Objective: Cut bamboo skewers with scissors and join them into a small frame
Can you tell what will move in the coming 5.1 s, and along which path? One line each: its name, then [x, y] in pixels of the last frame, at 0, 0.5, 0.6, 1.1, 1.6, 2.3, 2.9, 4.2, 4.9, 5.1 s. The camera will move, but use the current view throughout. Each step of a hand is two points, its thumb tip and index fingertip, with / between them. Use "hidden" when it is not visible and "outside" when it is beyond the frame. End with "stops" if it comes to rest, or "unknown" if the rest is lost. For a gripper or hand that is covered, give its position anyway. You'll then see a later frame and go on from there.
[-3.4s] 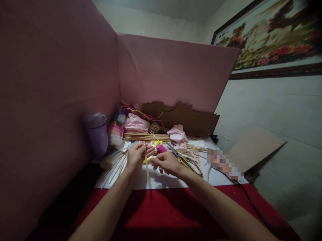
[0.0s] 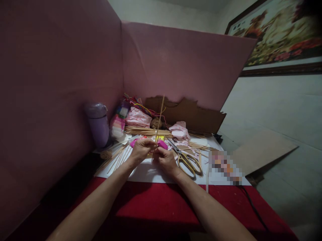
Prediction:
gold-handled scissors: [182, 157] [182, 157] [182, 157] [182, 157] [182, 157] [181, 157] [188, 149] [183, 161] stops
short bamboo skewer piece: [153, 151] [154, 150] [155, 149] [154, 150] [153, 148] [152, 152] [152, 151] [145, 162] hidden hidden
bamboo skewer: [158, 129] [157, 130] [158, 129] [156, 129] [153, 129] [153, 131] [152, 131] [159, 145] stops
left hand: [159, 146]/[157, 147] [158, 146]/[156, 147] [159, 144]/[158, 143] [158, 138]/[157, 140] [158, 136]/[158, 139] [156, 136]/[156, 140] [155, 136]/[155, 141] [163, 147]/[163, 151] [163, 149]/[163, 153] [163, 149]/[162, 153]
right hand: [155, 156]/[154, 158] [155, 157]/[154, 159] [154, 157]/[155, 159] [153, 157]/[153, 159] [152, 156]/[153, 161] [185, 161]/[185, 157] [185, 154]/[186, 146] [176, 168]/[179, 161] [174, 168]/[178, 161] [173, 167]/[177, 163]

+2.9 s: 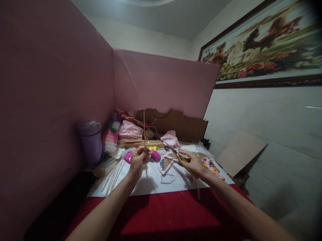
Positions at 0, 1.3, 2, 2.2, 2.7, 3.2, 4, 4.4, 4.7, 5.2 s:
gold-handled scissors: [179, 157] [175, 169] [174, 170] [174, 170] [175, 173] [172, 173] [173, 173] [173, 171] [172, 172] [172, 174]
short bamboo skewer piece: [146, 163] [141, 175] hidden hidden hidden hidden [145, 171] [144, 173] stops
bamboo skewer: [145, 144] [153, 156] [154, 157] [154, 157] [156, 159] [155, 156] [157, 155] [157, 154] [155, 156] [155, 157]
left hand: [149, 148]/[149, 153] [156, 158]/[157, 161] [157, 159]/[157, 163] [157, 159]/[157, 164] [158, 160]/[157, 165] [156, 156]/[156, 163] [159, 156]/[155, 163] [159, 157]/[154, 163] [158, 157]/[152, 164] [157, 162]/[150, 168]
right hand: [177, 162]/[177, 154] [169, 176]/[172, 170] [168, 177]/[171, 170] [167, 176]/[170, 172] [166, 180]/[171, 174] [163, 179]/[169, 172] [165, 181]/[171, 171] [165, 184]/[171, 171] [164, 183]/[170, 169] [165, 186]/[170, 173]

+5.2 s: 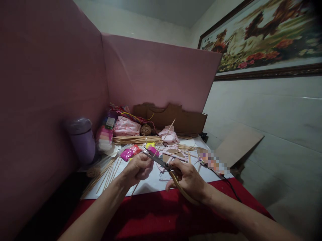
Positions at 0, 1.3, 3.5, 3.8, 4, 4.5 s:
gold-handled scissors: [171, 172] hidden [174, 160] stops
bamboo skewer: [153, 155] [143, 175] hidden hidden hidden hidden
left hand: [155, 161]/[148, 167] [157, 152]/[154, 159] [118, 154]/[121, 155] [124, 153]/[128, 154] [134, 155]/[138, 154] [140, 154]/[142, 154]
right hand: [164, 186]/[169, 171] [159, 151]/[156, 149] [156, 140]/[157, 142] [157, 146]/[156, 146] [154, 145]/[155, 143] unknown

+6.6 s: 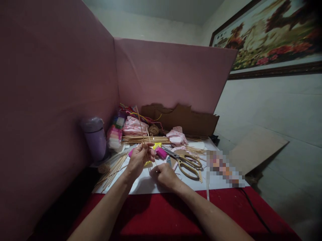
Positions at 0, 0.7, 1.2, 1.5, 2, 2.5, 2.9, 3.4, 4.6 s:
gold-handled scissors: [182, 161] [182, 161] [182, 161] [182, 161] [182, 161] [182, 161] [179, 158] [189, 159] [180, 169]
short bamboo skewer piece: [149, 163] [152, 160] [153, 160] [152, 160] [152, 158] [152, 161] [152, 164] [149, 167] [142, 175]
bamboo skewer: [143, 139] [151, 138] [154, 139] [152, 139] [151, 140] [153, 142] [153, 144] [151, 146] [155, 155]
left hand: [149, 144]/[153, 145] [153, 147]/[157, 153] [158, 153]/[157, 159] [157, 152]/[156, 157] [156, 150]/[156, 155] [157, 152]/[155, 157] [156, 152]/[155, 159] [154, 150]/[153, 156] [158, 155]/[158, 161]

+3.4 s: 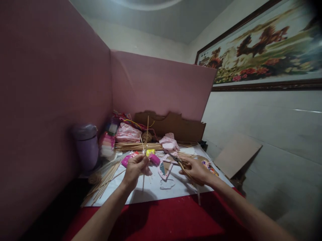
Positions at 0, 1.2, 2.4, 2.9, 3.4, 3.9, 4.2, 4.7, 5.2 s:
gold-handled scissors: [181, 164] [173, 174] [173, 175] [172, 176] [171, 175] [171, 175] [170, 174] [173, 174] [171, 165]
short bamboo skewer piece: [144, 174] [137, 183] hidden hidden hidden hidden [136, 185] [137, 181] [137, 177]
bamboo skewer: [146, 153] [149, 162] [151, 160] [152, 160] [152, 159] [152, 159] [151, 161] [144, 167] [140, 172]
left hand: [149, 157]/[147, 163] [153, 161]/[152, 168] [154, 161]/[153, 166] [154, 164]/[147, 168] [154, 161]/[149, 167] [154, 159]/[151, 165] [153, 162]/[147, 168] [150, 157]/[145, 163] [150, 156]/[148, 162]
right hand: [180, 170]/[178, 159] [166, 180]/[168, 178] [164, 181]/[169, 180] [164, 188]/[172, 181] [165, 186]/[170, 177] [163, 184]/[169, 177] [163, 188]/[165, 174] [167, 184]/[169, 174] [175, 167]/[174, 164]

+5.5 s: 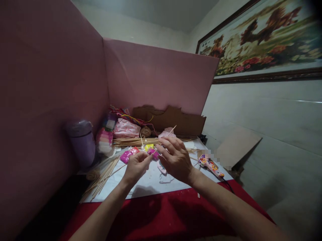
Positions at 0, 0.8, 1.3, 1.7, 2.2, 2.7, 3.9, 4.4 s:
short bamboo skewer piece: hidden hidden [136, 165] [138, 165] [139, 165] [140, 164] [144, 166] [144, 163]
bamboo skewer: [141, 164] [137, 161] [136, 165] [136, 162] [116, 172] hidden hidden hidden
bamboo skewer: [143, 146] [143, 146] [143, 146] [143, 146] [149, 152] [148, 142] [146, 141] [149, 142]
left hand: [154, 155]/[150, 162] [147, 151]/[145, 156] [141, 148]/[139, 150] [141, 153]/[141, 157] [111, 162]/[111, 162] [145, 154]/[142, 156] [148, 159]/[145, 161] [150, 156]/[150, 156]
right hand: [160, 155]/[157, 149] [164, 153]/[163, 155] [168, 146]/[166, 147] [147, 164]/[149, 167] [150, 161]/[151, 166] [146, 167]/[146, 168] [143, 171]/[143, 171] [146, 173]/[143, 174]

